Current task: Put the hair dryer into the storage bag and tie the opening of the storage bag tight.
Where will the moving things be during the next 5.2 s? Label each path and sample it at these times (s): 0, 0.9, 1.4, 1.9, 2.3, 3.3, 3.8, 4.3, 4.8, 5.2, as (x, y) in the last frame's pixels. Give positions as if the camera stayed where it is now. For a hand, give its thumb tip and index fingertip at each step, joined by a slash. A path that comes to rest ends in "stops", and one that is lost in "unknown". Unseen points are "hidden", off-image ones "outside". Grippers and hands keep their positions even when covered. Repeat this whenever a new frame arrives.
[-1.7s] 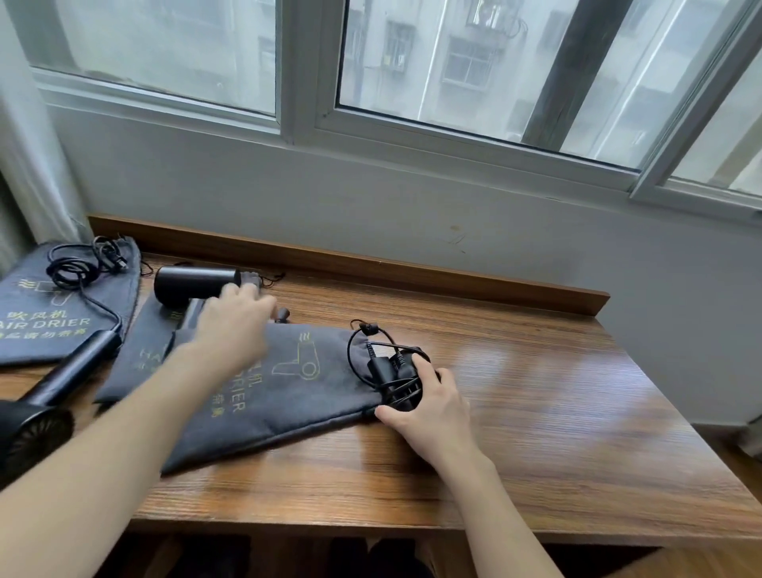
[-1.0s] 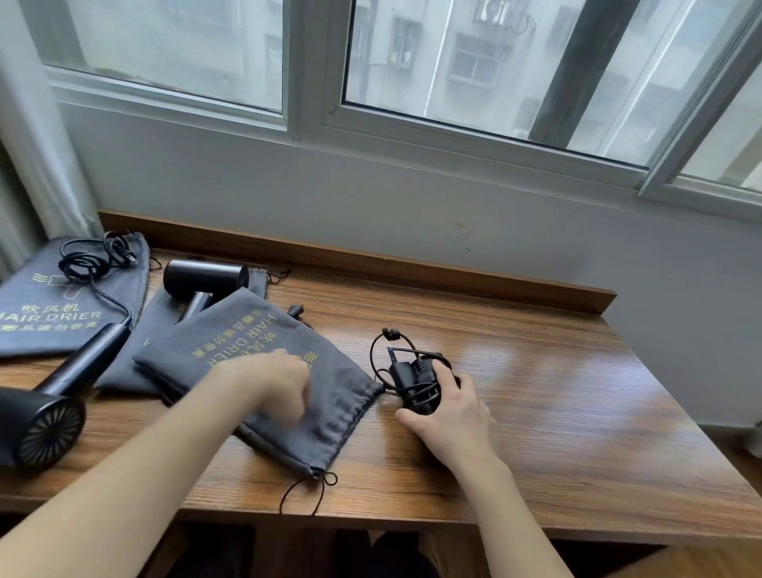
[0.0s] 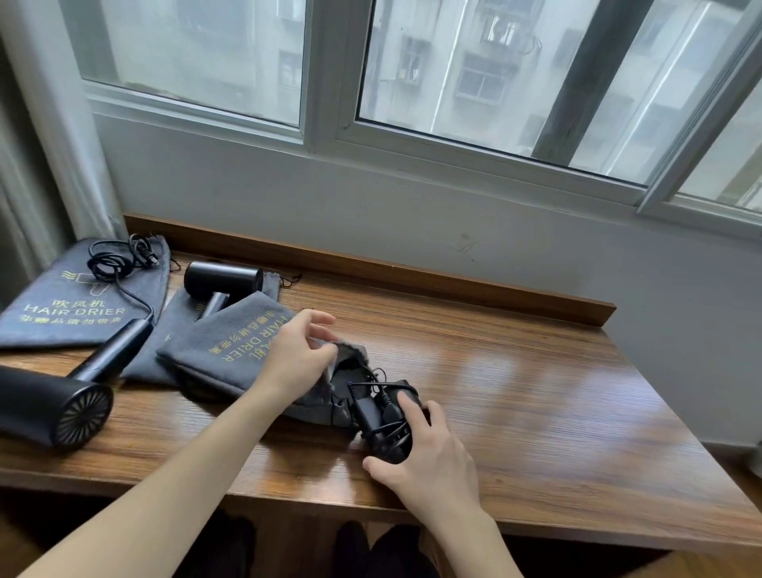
black hair dryer with wrapped cord: (386, 420) (363, 408) (378, 424) (375, 428) (369, 435) hidden hidden hidden hidden hidden
gray drawstring storage bag: (262, 358) (276, 353) (286, 356) (347, 342) (335, 351) (369, 339) (361, 349) (357, 351) (360, 349) (363, 348)
left hand: (330, 346)/(338, 324) (335, 409)/(345, 396) (364, 399)/(367, 399) (343, 421)/(353, 418) (343, 424)/(350, 421) (357, 399)/(365, 376) (304, 414)/(307, 402) (262, 405)/(275, 395) (294, 385)/(276, 411) (310, 370)/(315, 381)
right hand: (365, 454)/(401, 384) (332, 437)/(381, 387) (363, 444)/(380, 386) (384, 396)/(410, 373) (367, 444)/(386, 396) (396, 408)/(410, 421) (401, 435)/(397, 426) (424, 413)/(429, 398) (446, 401)/(450, 406) (407, 393)/(397, 402)

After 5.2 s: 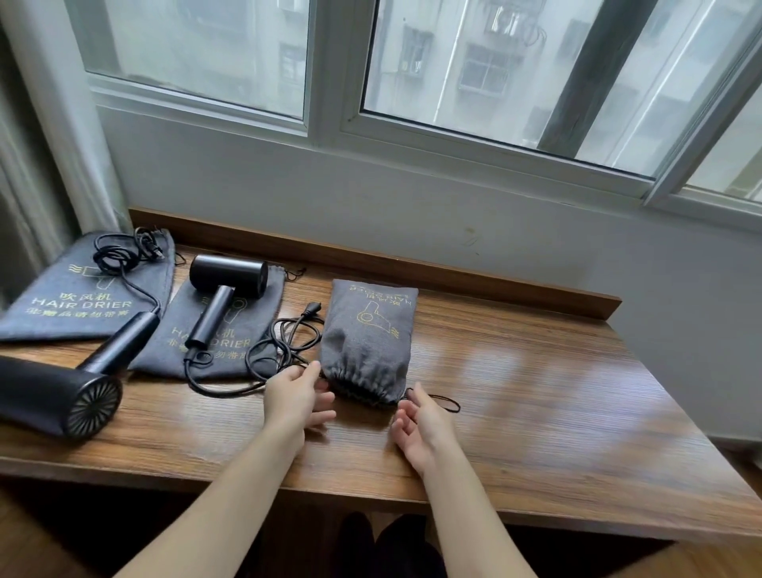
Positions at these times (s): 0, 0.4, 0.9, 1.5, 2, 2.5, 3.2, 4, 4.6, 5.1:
left hand: (317, 362)/(322, 373) (308, 352)/(327, 363) (265, 351)/(283, 357) (319, 376)/(321, 402) (316, 362)/(324, 365) (274, 360)/(287, 364) (339, 367)/(343, 379) (300, 374)/(306, 375) (342, 329)/(352, 344) (406, 334)/(400, 347)
right hand: (413, 385)/(403, 395) (409, 381)/(399, 382) (450, 385)/(436, 396) (384, 385)/(371, 395) (403, 384)/(395, 382) (441, 393)/(428, 394) (393, 388)/(384, 397) (407, 392)/(401, 392) (407, 340)/(401, 339) (351, 372)/(350, 389)

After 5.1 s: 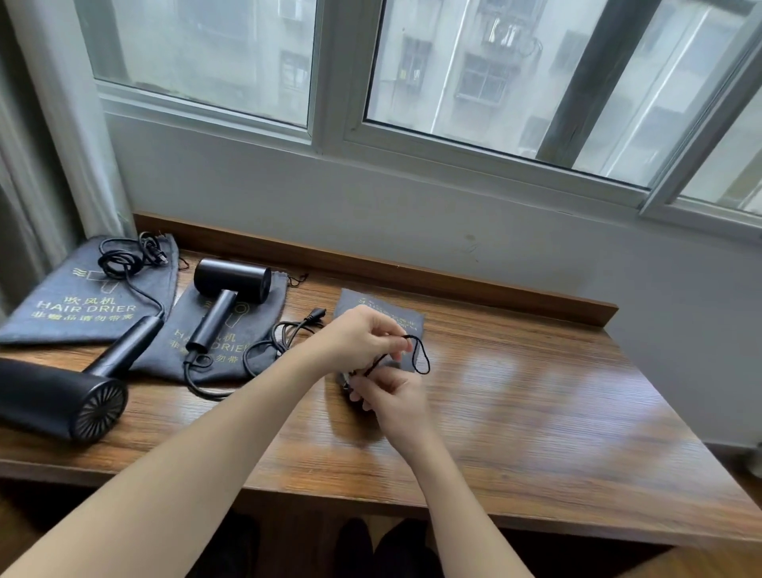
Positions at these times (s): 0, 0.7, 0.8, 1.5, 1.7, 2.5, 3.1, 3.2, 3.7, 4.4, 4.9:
gray drawstring storage bag: (381, 343) (375, 350) (376, 350) (374, 351) (375, 350) (371, 353) (368, 353) (368, 354) (373, 353) (364, 354) (369, 360)
left hand: (411, 340)/(405, 353) (368, 371)/(370, 378) (363, 390)/(364, 396) (376, 386)/(383, 379) (375, 387)/(388, 390) (303, 311)/(308, 334) (378, 389)/(360, 403) (373, 391)/(362, 403) (296, 362)/(312, 368) (383, 357)/(389, 375) (393, 348)/(398, 367)
right hand: (356, 378)/(355, 394) (393, 372)/(383, 378) (388, 373)/(381, 381) (384, 385)/(379, 384) (391, 386)/(385, 379) (389, 388)/(385, 384) (381, 397)/(374, 395) (382, 396)/(376, 395) (403, 393)/(392, 396) (377, 400)/(377, 403) (370, 409)/(367, 421)

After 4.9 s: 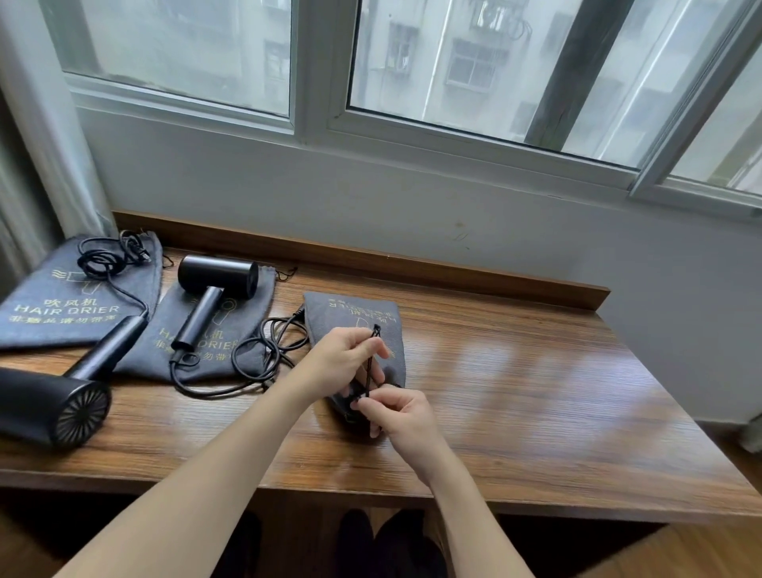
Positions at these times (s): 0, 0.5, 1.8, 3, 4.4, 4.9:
left hand: (381, 339)/(386, 358) (357, 371)/(357, 358) (369, 397)/(380, 388) (346, 408)/(332, 411) (405, 403)/(395, 395) (390, 426)/(389, 413)
right hand: (358, 401)/(356, 414) (380, 381)/(374, 391) (365, 416)/(371, 399) (404, 406)/(396, 409) (409, 396)/(399, 401) (424, 393)/(414, 397)

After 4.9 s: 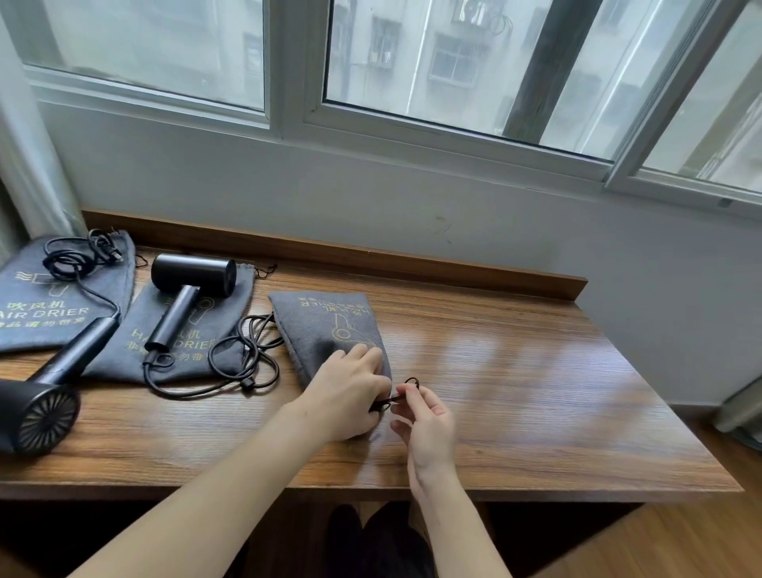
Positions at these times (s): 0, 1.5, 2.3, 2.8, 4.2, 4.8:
left hand: (370, 419)/(370, 406) (361, 427)/(362, 414) (362, 405)/(367, 401) (357, 415)/(366, 402) (355, 409)/(363, 409) (367, 392)/(353, 410)
right hand: (404, 385)/(393, 389) (408, 402)/(400, 400) (361, 406)/(355, 406) (364, 403)/(361, 412) (366, 396)/(359, 400) (368, 425)/(354, 403)

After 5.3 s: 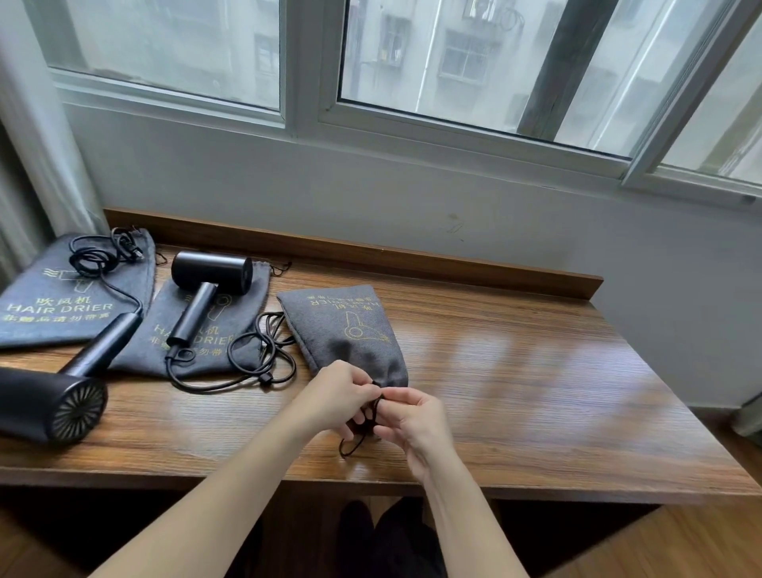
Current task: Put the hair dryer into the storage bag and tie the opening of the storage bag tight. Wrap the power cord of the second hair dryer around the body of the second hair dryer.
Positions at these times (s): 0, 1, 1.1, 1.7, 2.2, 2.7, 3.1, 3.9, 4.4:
gray drawstring storage bag: (346, 343) (348, 346) (348, 346) (344, 349) (342, 376) (384, 372) (376, 324) (362, 307) (366, 308)
left hand: (377, 389)/(376, 406) (345, 400)/(343, 415) (346, 399)/(345, 411) (349, 370)/(355, 316) (377, 373)/(361, 344) (377, 377)/(378, 321) (369, 335)/(368, 287) (352, 326)/(352, 277) (209, 327)/(177, 320)
right hand: (376, 410)/(375, 396) (397, 406)/(396, 408) (394, 406)/(395, 409) (358, 368)/(381, 347) (408, 339)/(416, 329) (386, 354)/(399, 330) (377, 312)/(393, 290) (364, 300)/(384, 276) (245, 355)/(262, 330)

